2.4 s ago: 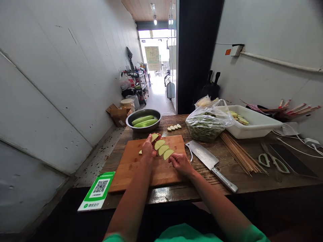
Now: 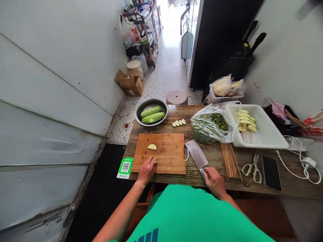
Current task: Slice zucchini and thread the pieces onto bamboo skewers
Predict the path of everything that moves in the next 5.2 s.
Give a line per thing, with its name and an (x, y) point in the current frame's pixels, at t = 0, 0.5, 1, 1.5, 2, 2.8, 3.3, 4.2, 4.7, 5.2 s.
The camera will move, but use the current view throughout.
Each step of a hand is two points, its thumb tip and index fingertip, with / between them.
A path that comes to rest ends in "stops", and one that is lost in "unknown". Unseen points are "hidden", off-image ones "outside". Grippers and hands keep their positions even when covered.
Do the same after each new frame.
larger half-moon zucchini slice: (152, 147) (154, 148) (171, 139) stops
smaller half-moon zucchini slice: (155, 161) (158, 154) (161, 145) (164, 137) stops
steel cleaver: (197, 155) (198, 156) (204, 160) hidden hidden (170, 144) (178, 142) (167, 148) stops
pale green zucchini: (153, 118) (153, 118) (153, 118) (152, 116) (150, 107) (159, 150) (165, 149) (162, 151) stops
left hand: (154, 167)/(156, 159) (149, 149)/(154, 146) (168, 140)/(170, 139) (156, 118)/(158, 114) (153, 110)/(155, 102) (156, 155)/(156, 144) (163, 140)/(156, 134) (156, 146)/(152, 140) stops

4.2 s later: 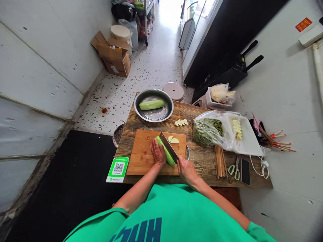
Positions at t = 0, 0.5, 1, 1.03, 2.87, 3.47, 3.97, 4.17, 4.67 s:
steel cleaver: (169, 147) (167, 147) (166, 146) (166, 146) (171, 152) (176, 150) stops
left hand: (161, 146)/(156, 139) (161, 146)/(155, 139) (161, 147)/(155, 139) (161, 147)/(155, 139) (165, 144)/(160, 137) (170, 144)/(169, 135) (171, 143)/(169, 134) (171, 143)/(169, 134) (173, 142)/(172, 133)
right hand: (178, 161)/(177, 163) (176, 160)/(176, 162) (175, 160)/(175, 161) (174, 159)/(175, 160) (175, 167)/(174, 168) (181, 165)/(179, 163) (180, 168)/(179, 164) (180, 168)/(179, 165) (182, 165)/(181, 163)

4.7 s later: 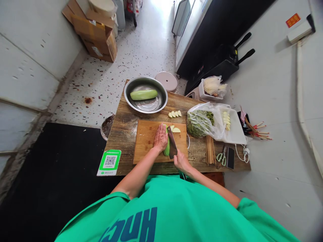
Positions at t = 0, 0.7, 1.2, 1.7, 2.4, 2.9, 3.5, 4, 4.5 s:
steel cleaver: (172, 141) (171, 141) (172, 140) (177, 141) (175, 146) (173, 146) (190, 141) (189, 135) (188, 137)
left hand: (167, 134)/(166, 125) (166, 134)/(165, 125) (166, 134)/(166, 125) (167, 132)/(167, 123) (167, 131)/(167, 123) (167, 132)/(166, 123) (168, 131)/(164, 122) (166, 133)/(159, 125) unknown
right hand: (176, 155)/(175, 153) (176, 156)/(175, 153) (177, 155)/(176, 152) (184, 155)/(182, 152) (182, 167)/(181, 160) (180, 163)/(178, 162) (195, 158)/(193, 156) (192, 151)/(193, 147) (173, 146)/(176, 136)

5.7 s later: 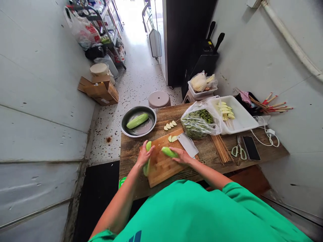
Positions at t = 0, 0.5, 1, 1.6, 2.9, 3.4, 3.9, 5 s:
steel cleaver: (188, 145) (188, 143) (193, 150) (185, 154) stops
pale green zucchini: (170, 153) (169, 159) (170, 157) (172, 156) stops
right hand: (173, 159)/(169, 149) (184, 161)/(183, 152) (202, 160)/(199, 159) (200, 170)/(198, 170) (199, 167)/(196, 165) (200, 170)/(197, 169) (199, 170)/(196, 169) (196, 168)/(193, 166)

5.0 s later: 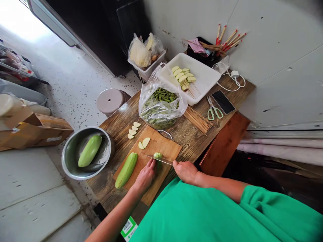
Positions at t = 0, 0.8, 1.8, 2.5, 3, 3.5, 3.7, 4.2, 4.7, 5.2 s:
steel cleaver: (159, 160) (160, 161) (158, 164) (157, 164) (156, 163) (156, 164) (159, 165) (155, 166) stops
pale green zucchini: (154, 167) (153, 166) (153, 169) (153, 168) (153, 168) (153, 172) (150, 175) (151, 172) stops
left hand: (154, 168)/(158, 160) (152, 171)/(159, 160) (152, 172)/(158, 163) (151, 172)/(158, 163) (152, 173)/(157, 164) (150, 176)/(154, 169) (157, 169)/(157, 168) (149, 178)/(151, 174) (152, 175)/(156, 172) (151, 175)/(157, 168)
right hand: (179, 168)/(176, 166) (181, 170)/(177, 167) (178, 173)/(175, 171) (177, 175)/(174, 171) (175, 172)/(172, 169) (175, 173)/(172, 170) (175, 172)/(172, 169) (176, 177)/(174, 174) (173, 178)/(171, 174) (173, 175)/(170, 171)

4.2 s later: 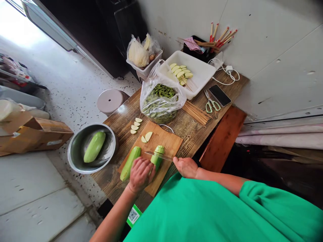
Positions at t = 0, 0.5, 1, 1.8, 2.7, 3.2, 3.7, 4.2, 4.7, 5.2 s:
steel cleaver: (159, 156) (157, 158) (158, 157) (161, 158) (156, 159) stops
pale green zucchini: (155, 161) (156, 162) (156, 161) (153, 167) (155, 163) stops
left hand: (154, 165)/(155, 162) (156, 165)/(160, 163) (155, 166)/(160, 159) (162, 153)/(158, 156) (154, 166)/(158, 161) (154, 168)/(157, 160) (153, 170)/(157, 164) (153, 170)/(158, 161) (154, 170)/(158, 162) (152, 166)/(154, 160)

